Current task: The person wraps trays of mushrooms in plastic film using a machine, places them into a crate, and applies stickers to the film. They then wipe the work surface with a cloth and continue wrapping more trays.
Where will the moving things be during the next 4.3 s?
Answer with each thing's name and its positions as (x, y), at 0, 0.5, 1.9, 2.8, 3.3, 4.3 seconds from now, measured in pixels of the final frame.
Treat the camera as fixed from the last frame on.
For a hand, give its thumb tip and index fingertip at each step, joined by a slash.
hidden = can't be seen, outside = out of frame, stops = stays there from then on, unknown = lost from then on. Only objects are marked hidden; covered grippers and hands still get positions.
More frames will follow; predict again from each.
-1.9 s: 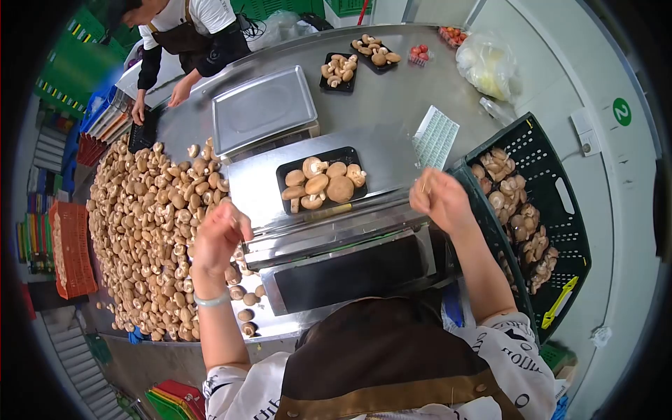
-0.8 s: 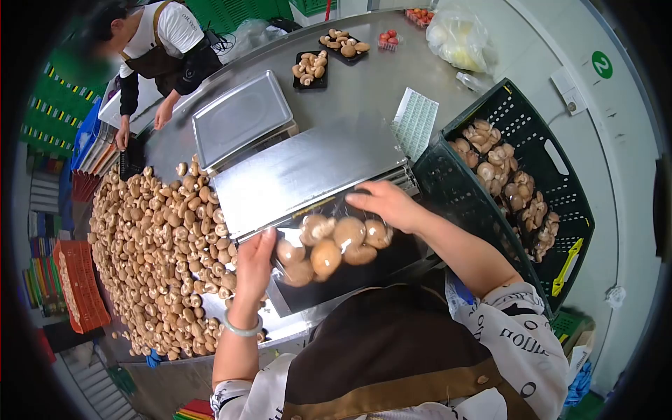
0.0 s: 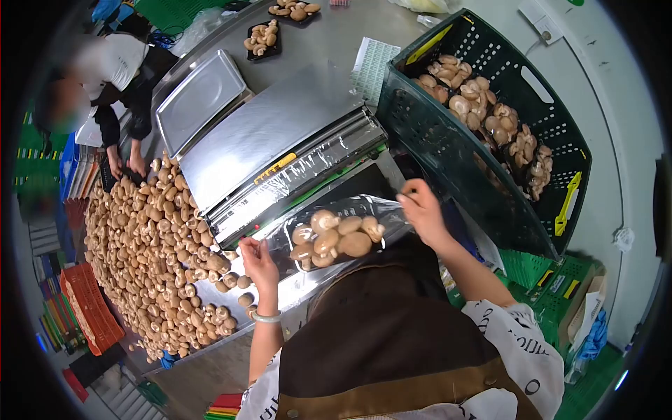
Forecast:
black tray of mushrooms: (335, 237) (376, 241) (478, 156) hidden hidden hidden
black tray of mushrooms: hidden hidden (183, 103) (183, 103) (185, 101) (261, 140)
clear plastic film: (310, 168) (310, 168) (310, 168) (310, 168) (310, 168) (292, 185)
left hand: (264, 241)/(260, 243) (349, 214)/(353, 192) (387, 184)/(389, 183) (151, 133)/(157, 133) (160, 116)/(162, 121) (239, 206)/(236, 214)
right hand: (398, 198)/(402, 193) (388, 242)/(381, 232) (491, 155)/(487, 160) (207, 89)/(215, 78) (200, 89)/(201, 70) (331, 146)/(341, 146)

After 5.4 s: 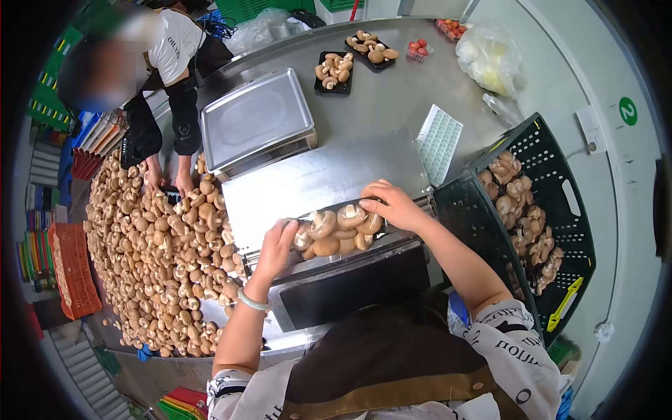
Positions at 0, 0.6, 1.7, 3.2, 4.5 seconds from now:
black tray of mushrooms: (336, 230) (360, 299) (382, 298) (510, 279) hidden
clear plastic film: (336, 239) (348, 263) (347, 244) stops
left hand: (294, 221)/(298, 226) (320, 285)/(321, 295) (365, 283)/(370, 266) (590, 365)/(599, 359) (192, 162)/(200, 159)
right hand: (360, 202)/(363, 197) (384, 270)/(391, 271) (407, 294)/(409, 290) (534, 275)/(528, 276) (320, 157)/(320, 149)

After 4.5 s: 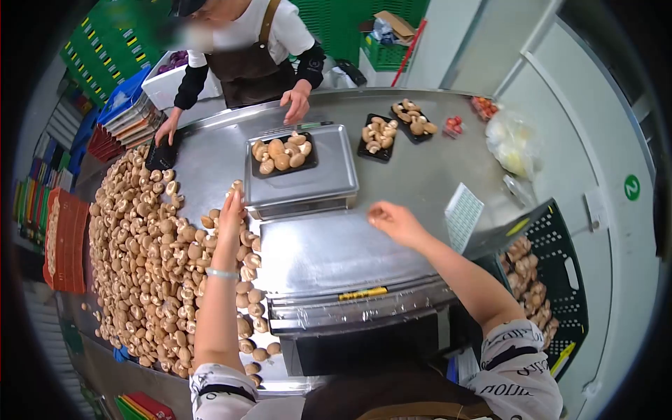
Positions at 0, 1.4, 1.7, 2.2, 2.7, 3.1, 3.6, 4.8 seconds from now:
black tray of mushrooms: (284, 154) (284, 154) (284, 154) (284, 154) (356, 292) (365, 349) (365, 345) outside
clear plastic film: (362, 310) (362, 307) (361, 305) (359, 243) (360, 299) (380, 331) (377, 303) (377, 303)
left hand: (236, 193)/(242, 192) (278, 299)/(276, 297) (313, 309)/(308, 315) (313, 218)/(313, 225) (331, 277)/(328, 283) (336, 342)/(340, 358) (333, 345)/(327, 345) outside
right hand: (370, 223)/(369, 215) (436, 285)/(440, 277) (419, 294)/(425, 295) (414, 213)/(410, 212) (398, 271)/(396, 266) (426, 329)/(424, 333) (413, 335)/(416, 334) (458, 408)/(454, 393)

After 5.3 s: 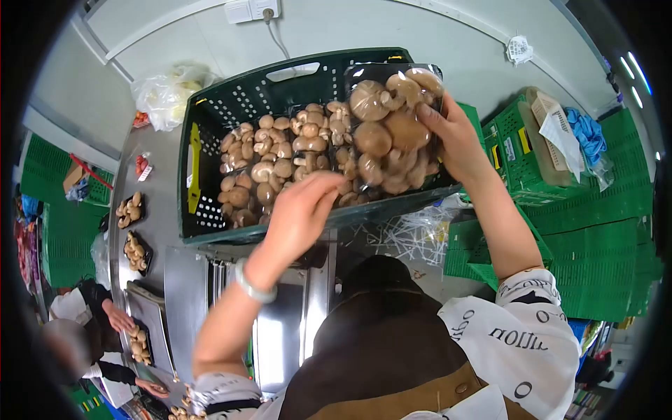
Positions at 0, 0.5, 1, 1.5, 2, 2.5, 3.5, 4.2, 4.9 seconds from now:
black tray of mushrooms: (395, 128) (395, 161) stops
sheet of green and white stickers: (201, 201) (201, 201) (201, 201) (201, 201) (210, 200) (239, 198) (300, 319) (274, 298) (253, 275)
left hand: (332, 203)/(341, 185) (353, 186)/(370, 177) (339, 169)/(349, 154) (191, 217)/(184, 219) (175, 215)/(172, 214) (169, 302)/(167, 293) (223, 330)/(236, 330) (211, 326)/(226, 331) (187, 277)/(202, 286)
right hand: (414, 113)/(408, 91) (394, 142)/(404, 132) (400, 189)/(384, 175) (319, 232)/(316, 209) (319, 228)/(326, 210) (206, 276)/(180, 259) (253, 322)/(247, 311) (239, 163)/(238, 159) (309, 145)/(312, 139)

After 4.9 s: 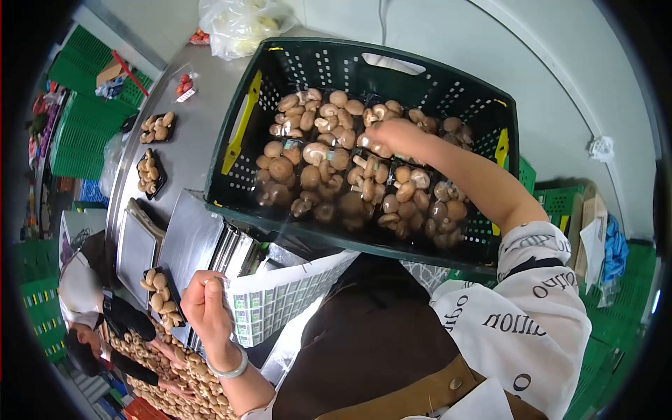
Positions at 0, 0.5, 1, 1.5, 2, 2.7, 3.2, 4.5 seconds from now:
sheet of green and white stickers: (284, 297) (276, 298) (270, 317) (289, 338) (312, 255) (319, 251) (321, 261) (313, 276)
left hand: (208, 275)/(221, 283) (200, 280)/(214, 290) (195, 310)/(212, 321) (178, 334)/(200, 333) (209, 257)/(229, 258) (216, 260)/(236, 264) (288, 265)/(265, 248) (287, 264)/(283, 266)
right hand: (378, 150)/(382, 144) (356, 189)/(353, 168) (286, 271)/(286, 258) (451, 176)/(452, 165) (387, 212)/(391, 185) (372, 231)/(363, 201) (364, 230)/(380, 228) (429, 115)/(427, 114)

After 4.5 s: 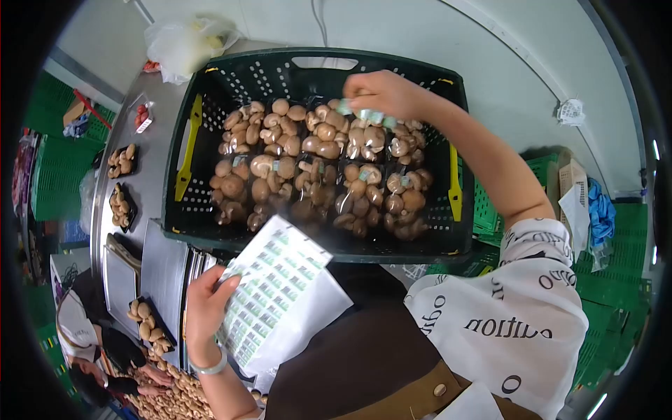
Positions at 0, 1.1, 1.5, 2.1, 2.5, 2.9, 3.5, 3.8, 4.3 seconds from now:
sheet of green and white stickers: (268, 289) (167, 312) (150, 287) (149, 308) (102, 245) (150, 172) (169, 190) (169, 190) hidden
left hand: (237, 280)/(236, 282) (147, 310)/(152, 308) (131, 289)/(135, 290) (122, 282)/(118, 276) (92, 259)/(96, 253) (136, 192)/(136, 192) (202, 384)/(210, 380) (270, 419)/(275, 414) outside
right hand: (355, 109)/(355, 107) (318, 98)/(314, 94) (271, 102)/(267, 98) (120, 263)/(115, 256) (190, 120)/(193, 116) (229, 124)/(222, 116) (164, 222)/(157, 221) (207, 349)/(203, 361) (263, 412)/(259, 412)

